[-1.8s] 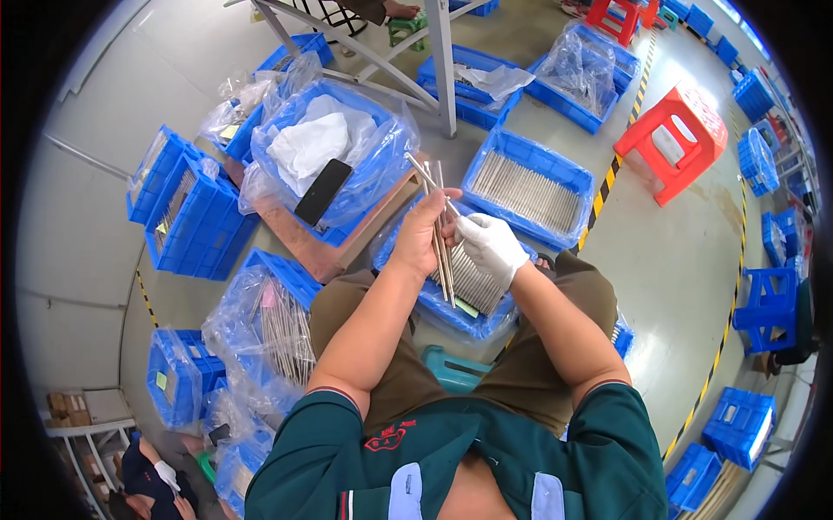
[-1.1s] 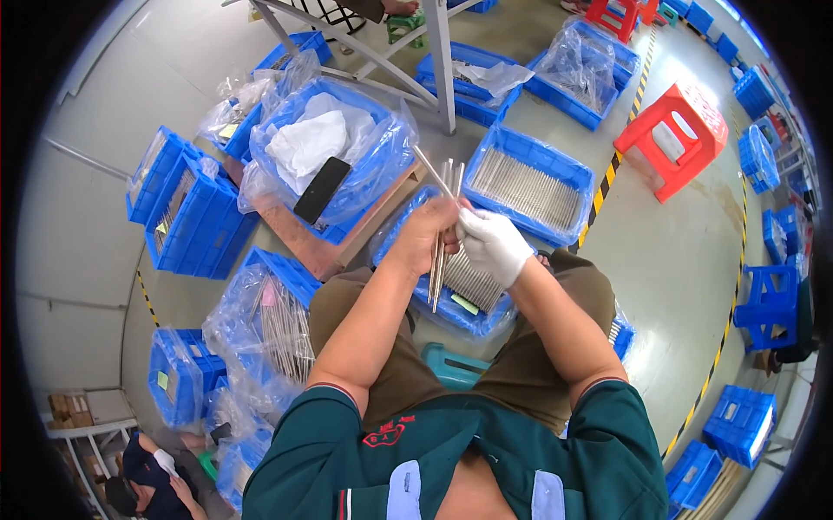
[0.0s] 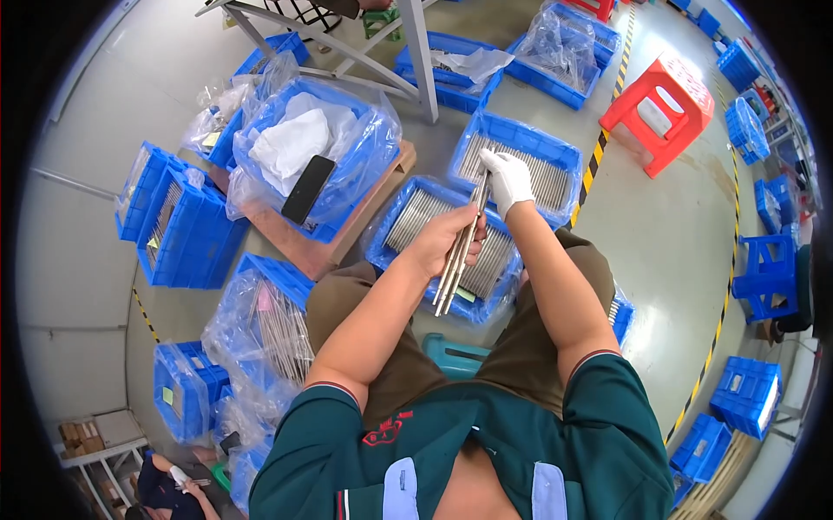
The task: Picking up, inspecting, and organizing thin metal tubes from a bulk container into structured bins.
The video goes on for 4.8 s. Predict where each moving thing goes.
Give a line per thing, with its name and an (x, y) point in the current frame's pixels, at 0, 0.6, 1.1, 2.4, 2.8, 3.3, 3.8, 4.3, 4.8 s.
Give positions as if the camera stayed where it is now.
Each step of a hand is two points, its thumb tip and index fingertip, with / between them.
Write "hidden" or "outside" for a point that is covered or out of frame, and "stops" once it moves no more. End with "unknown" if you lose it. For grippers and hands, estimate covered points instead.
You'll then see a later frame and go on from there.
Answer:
bunch of thin metal tubes: (462, 244) (454, 250) (454, 242) (527, 144) (490, 171) hidden hidden hidden hidden
left hand: (474, 207)/(479, 225) (455, 208)/(467, 226) (454, 202)/(467, 219) (387, 179)/(404, 187) (388, 178)/(409, 189) (391, 178)/(411, 189) (388, 175)/(410, 189) (391, 178)/(411, 196) (370, 171)/(393, 177)
right hand: (484, 153)/(480, 171) (513, 134)/(508, 155) (457, 181)/(468, 211) (531, 121)/(527, 127) (482, 170)/(481, 170) (493, 167)/(503, 171) (494, 170)/(503, 174) (497, 170)/(504, 171) (478, 200)/(480, 207)

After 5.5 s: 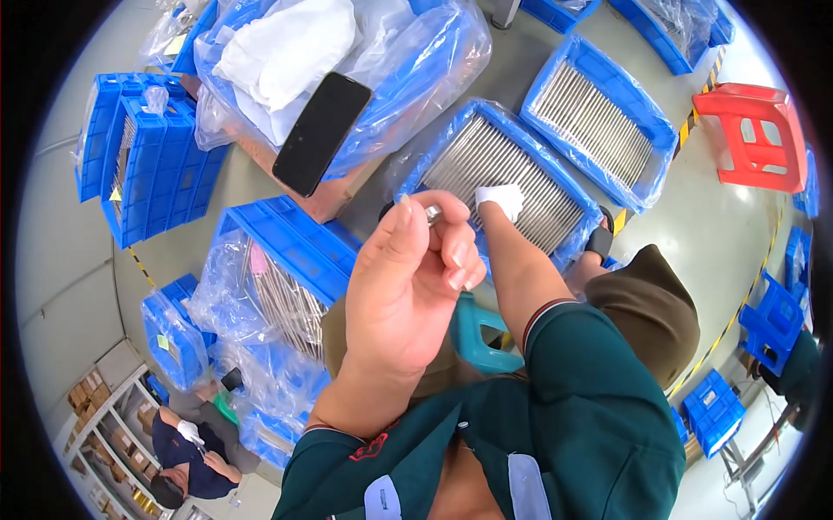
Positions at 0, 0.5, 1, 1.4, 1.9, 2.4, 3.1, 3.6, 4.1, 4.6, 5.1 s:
bunch of thin metal tubes: hidden (517, 198) (564, 161) (641, 215) (627, 206) (631, 220) (669, 223) (736, 225) (722, 212) (733, 215) (783, 234)
left hand: (394, 206)/(456, 209) (390, 205)/(452, 216) (424, 169)/(453, 180) (513, 179)/(544, 204) (481, 151)/(517, 163) (510, 177)/(544, 175) (629, 244)/(636, 250) (635, 283)/(632, 306) (636, 296)/(630, 313) (631, 297)/(625, 316) (599, 320)/(583, 334)
right hand: (493, 195)/(505, 196) (504, 192)/(507, 201) (573, 150)/(557, 159) (591, 224)/(575, 232) (612, 254)/(611, 257) (611, 256)/(613, 251) (638, 261)/(626, 268) (697, 247)/(684, 258) (680, 224)/(672, 235) (685, 227)/(680, 239) (756, 220)/(739, 233)

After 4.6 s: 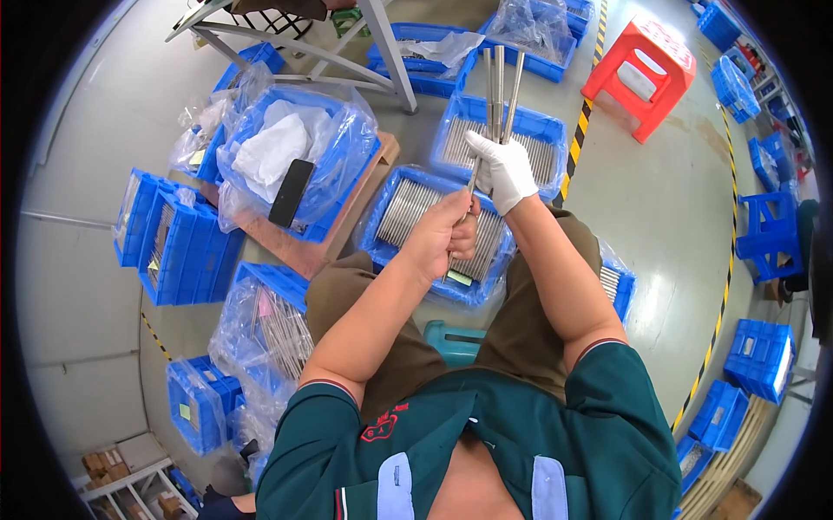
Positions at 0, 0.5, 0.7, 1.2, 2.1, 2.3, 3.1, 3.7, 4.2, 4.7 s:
bunch of thin metal tubes: (501, 104) (580, 82) (524, 97) (445, 118) (428, 159) (432, 154) (436, 152) (465, 115) (478, 114) (549, 82)
left hand: (463, 193)/(475, 212) (457, 224)/(457, 243) (443, 191)/(457, 204) (442, 185)/(450, 196) (348, 153)/(370, 147) (379, 157)/(398, 151) (403, 164)/(421, 168) (428, 173)/(440, 194) (459, 189)/(470, 207) (452, 209)/(459, 232)
right hand: (468, 135)/(482, 146) (546, 97)/(546, 116) (490, 120)/(496, 140) (447, 150)/(460, 159) (442, 191)/(444, 194) (441, 186)/(443, 191) (435, 185)/(433, 189) (457, 143)/(452, 156) (457, 143)/(462, 158) (521, 94)/(520, 115)

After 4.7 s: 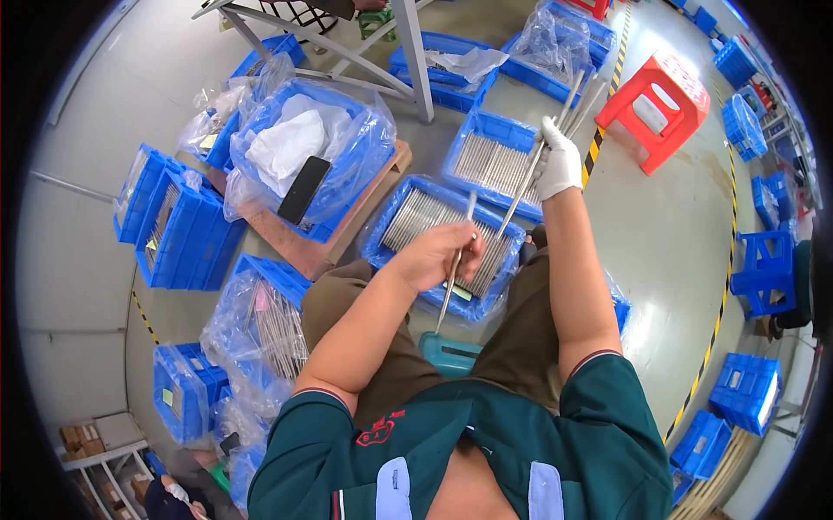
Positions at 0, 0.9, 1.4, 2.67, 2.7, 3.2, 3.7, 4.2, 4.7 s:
bunch of thin metal tubes: (573, 110) (468, 143) (443, 193) (464, 213) (465, 215) (454, 247) (448, 232) (411, 203) (434, 218)
left hand: (469, 225)/(474, 248) (461, 206)/(478, 227) (382, 164)/(405, 166) (460, 197)/(471, 214) (463, 199)/(474, 217) (455, 209)/(469, 225) (445, 196)/(461, 209) (382, 164)/(405, 165) (427, 176)/(444, 178)
right hand: (545, 120)/(541, 139) (458, 175)/(463, 185) (460, 204)/(465, 214) (471, 164)/(468, 179) (467, 165)/(465, 180) (516, 133)/(516, 153) (454, 175)/(455, 193) (461, 203)/(465, 218) (454, 196)/(453, 201)

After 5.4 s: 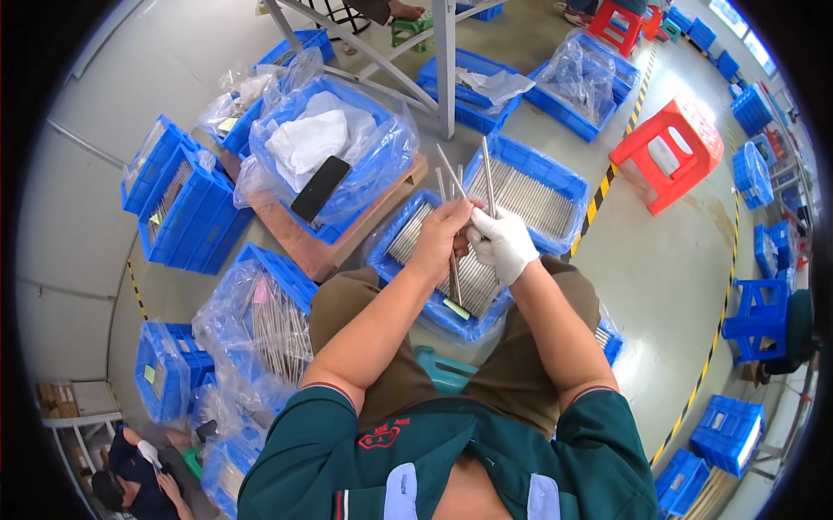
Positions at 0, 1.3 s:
bunch of thin metal tubes: (456, 237) (468, 278)
left hand: (465, 202)/(481, 210) (485, 243)/(488, 263)
right hand: (475, 209)/(476, 219) (551, 159)/(545, 175)

